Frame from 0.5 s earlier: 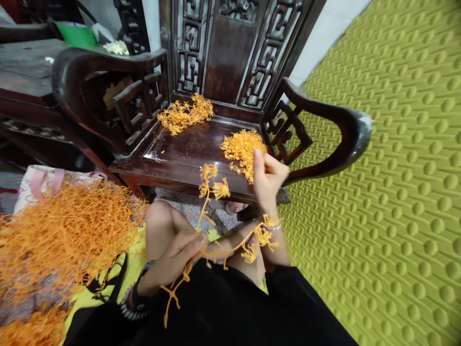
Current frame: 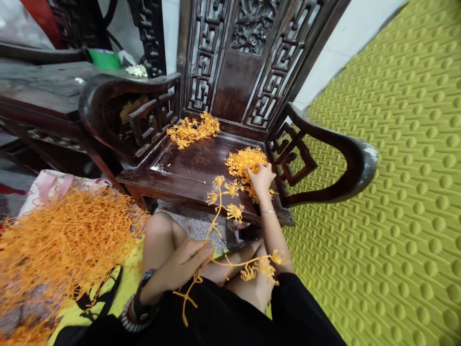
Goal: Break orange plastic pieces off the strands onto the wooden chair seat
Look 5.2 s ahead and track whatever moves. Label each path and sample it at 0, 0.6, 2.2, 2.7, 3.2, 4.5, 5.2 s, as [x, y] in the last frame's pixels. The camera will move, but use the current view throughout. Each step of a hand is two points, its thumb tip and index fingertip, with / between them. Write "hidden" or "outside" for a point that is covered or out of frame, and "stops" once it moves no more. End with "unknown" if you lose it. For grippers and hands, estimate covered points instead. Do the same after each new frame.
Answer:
orange plastic branched strand: [212, 254] [225, 255] [229, 265] [223, 281] hidden [218, 262] [222, 260]
left hand: [213, 244]/[201, 266] [228, 250]/[215, 264] unknown
right hand: [249, 166]/[253, 170] [240, 194]/[227, 189] [238, 245]/[255, 205] [254, 206]/[243, 229] [283, 156]/[276, 180] [221, 200]/[226, 217] [222, 199]/[231, 217]

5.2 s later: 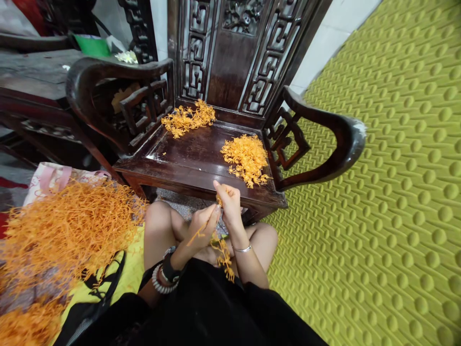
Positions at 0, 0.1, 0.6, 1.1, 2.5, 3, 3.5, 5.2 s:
orange plastic branched strand: [215, 237] [213, 230] [193, 216] [182, 233] [111, 219] [85, 197] [191, 214] [175, 245]
left hand: [219, 207]/[215, 221] [220, 205]/[216, 219] [198, 188]/[197, 209] [175, 199]/[176, 223] [97, 199]/[100, 205] [52, 185]/[58, 188] [184, 198]/[187, 197] [177, 226]/[175, 235]
right hand: [215, 181]/[225, 199] [216, 178]/[227, 196] [199, 156]/[209, 174] [250, 145]/[250, 170] [257, 150]/[258, 157] [245, 152]/[250, 149] [203, 220]/[203, 188] [285, 178]/[279, 194]

